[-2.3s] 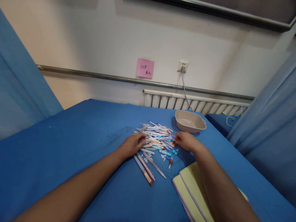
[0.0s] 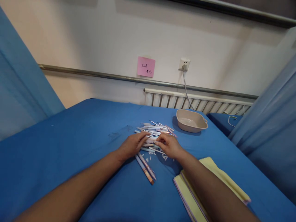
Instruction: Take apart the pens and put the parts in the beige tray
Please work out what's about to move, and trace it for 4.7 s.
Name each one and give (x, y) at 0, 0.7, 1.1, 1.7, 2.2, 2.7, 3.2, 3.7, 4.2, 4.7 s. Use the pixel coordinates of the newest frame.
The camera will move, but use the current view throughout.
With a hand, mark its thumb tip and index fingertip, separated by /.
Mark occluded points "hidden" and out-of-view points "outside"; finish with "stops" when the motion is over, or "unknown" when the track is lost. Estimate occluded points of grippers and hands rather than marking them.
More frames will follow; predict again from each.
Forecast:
light blue pen with orange end: (144, 170) (144, 170) (144, 170) (144, 170) (144, 170) (144, 170) (144, 170) (144, 170) (144, 170) (137, 171)
pink patterned pen: (147, 166) (147, 166) (149, 153) (150, 142) (151, 142) (151, 142) (152, 143) hidden hidden hidden
left hand: (147, 139)/(150, 135) (147, 144)/(150, 140) (148, 144)/(150, 141) (150, 144)/(152, 135) (149, 144)/(151, 135) (148, 142)/(151, 133) (143, 134)/(143, 133) (145, 140)/(146, 138) (152, 146)/(153, 147) (140, 130)/(142, 127)
right hand: (156, 143)/(158, 144) (151, 156)/(152, 152) (155, 155)/(152, 153) (155, 145)/(157, 144) (156, 144)/(157, 144) (156, 144)/(157, 144) (162, 143)/(163, 143) (170, 145)/(167, 145) (161, 146)/(158, 147) (136, 180)/(139, 167)

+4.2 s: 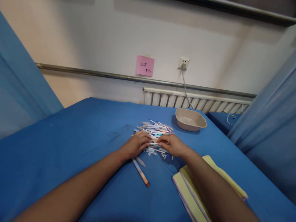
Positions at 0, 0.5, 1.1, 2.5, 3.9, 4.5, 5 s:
light blue pen with orange end: (140, 171) (136, 168) (149, 153) (155, 140) hidden hidden hidden
left hand: (151, 145)/(152, 146) (139, 129)/(141, 126) (124, 158)/(123, 159) (151, 141)/(150, 142) (143, 133)/(143, 130) (136, 125)/(134, 125) (141, 165)/(150, 143)
right hand: (160, 144)/(157, 145) (135, 179)/(138, 166) (153, 155)/(149, 153) (159, 141)/(161, 147) (169, 138)/(168, 142) (163, 143)/(163, 143) (162, 149)/(162, 142)

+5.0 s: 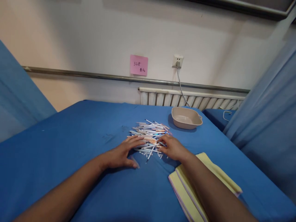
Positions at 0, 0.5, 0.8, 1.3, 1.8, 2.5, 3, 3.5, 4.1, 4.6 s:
beige tray: (186, 118) (186, 118) (186, 118) (186, 117) (190, 128) (187, 128) stops
translucent gray pen barrel: (135, 162) (142, 156) (140, 155) (140, 155) (140, 155) (140, 155) (140, 155) (140, 155) (140, 155) (143, 155)
left hand: (137, 167)/(145, 144) (145, 144)/(147, 138) (137, 144)/(138, 143) (138, 143)/(137, 146) (137, 144)/(137, 148) (106, 103)/(119, 121) (117, 95)/(126, 115) (128, 99)/(132, 116) (142, 147)/(141, 147) (139, 155)/(141, 156)
right hand: (158, 150)/(158, 143) (153, 152)/(154, 138) (156, 147)/(157, 141) (184, 125)/(183, 120) (195, 144)/(192, 140) (231, 104)/(191, 118) (201, 97)/(186, 111) (192, 97)/(180, 113) (155, 147)/(152, 144) (152, 156)/(151, 157)

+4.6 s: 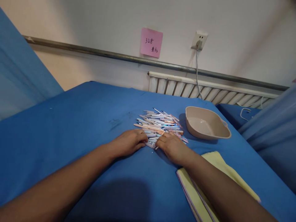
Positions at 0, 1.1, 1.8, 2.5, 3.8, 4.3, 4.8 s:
translucent gray pen barrel: (149, 145) (144, 126) (146, 132) (145, 134) (144, 135) (140, 133) (147, 137)
thin white pen refill: (157, 147) (167, 134) (163, 141) (170, 132) (166, 132) (162, 139) (159, 139)
left hand: (146, 144)/(147, 146) (145, 128)/(144, 130) (151, 135)/(149, 133) (149, 141)/(150, 139) (157, 136)/(156, 137) (154, 133)/(152, 135) (157, 139)/(155, 139)
right hand: (159, 147)/(158, 148) (167, 135)/(165, 136) (162, 146)/(162, 144) (165, 134)/(165, 136) (165, 131)/(163, 138) (163, 140)/(163, 143) (161, 141)/(160, 142)

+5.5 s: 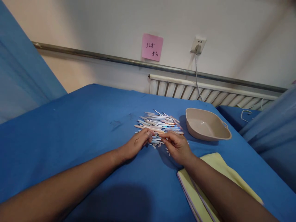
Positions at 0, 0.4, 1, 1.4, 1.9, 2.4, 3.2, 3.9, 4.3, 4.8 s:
translucent gray pen barrel: (150, 135) (148, 137) (151, 145) (157, 154) (150, 141) (149, 142) (153, 141) (154, 143) (150, 140) (152, 142)
thin white pen refill: (158, 133) (158, 136) (158, 146) (169, 152) (156, 133) (155, 132) (161, 136) (160, 141) (159, 140) hidden
orange pen top: hidden hidden hidden hidden (171, 144) (169, 140) (174, 130) (167, 139) (167, 139) (166, 141)
left hand: (151, 132)/(155, 137) (154, 137)/(155, 139) (159, 149)/(161, 149) (165, 156)/(165, 158) (156, 136)/(157, 138) (154, 136)/(156, 137) (157, 140)/(157, 142) (159, 145)/(158, 142) (158, 143)/(156, 140) (159, 143)/(158, 143)
right hand: (164, 140)/(159, 138) (164, 141)/(158, 139) (163, 143)/(160, 145) (183, 126)/(165, 130) (174, 144)/(169, 142) (171, 144)/(168, 145) (174, 128)/(170, 130) (163, 142)/(165, 140) (163, 141)/(163, 141) (163, 144)/(160, 142)

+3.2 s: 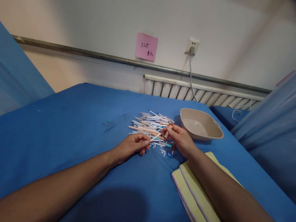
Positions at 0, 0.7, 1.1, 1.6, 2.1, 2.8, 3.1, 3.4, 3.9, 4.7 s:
orange pen top: (168, 131) (161, 140) (161, 141) (160, 143) (160, 143) (162, 140) (163, 139) (162, 140) (165, 139) (168, 137)
left hand: (151, 142)/(151, 144) (153, 147)/(152, 144) (152, 144)/(150, 142) (153, 145)/(152, 145) (147, 134)/(150, 142) (151, 143)/(150, 135) (149, 139)/(147, 139) (149, 140)/(149, 138) (149, 142)/(148, 142) (147, 139)/(149, 139)
right hand: (168, 129)/(165, 131) (157, 143)/(159, 142) (157, 143)/(158, 143) (157, 145)/(154, 144) (157, 145)/(154, 144) (159, 141)/(157, 140) (159, 142)/(157, 140) (159, 141)/(157, 140) (161, 141)/(159, 140) (163, 138)/(163, 139)

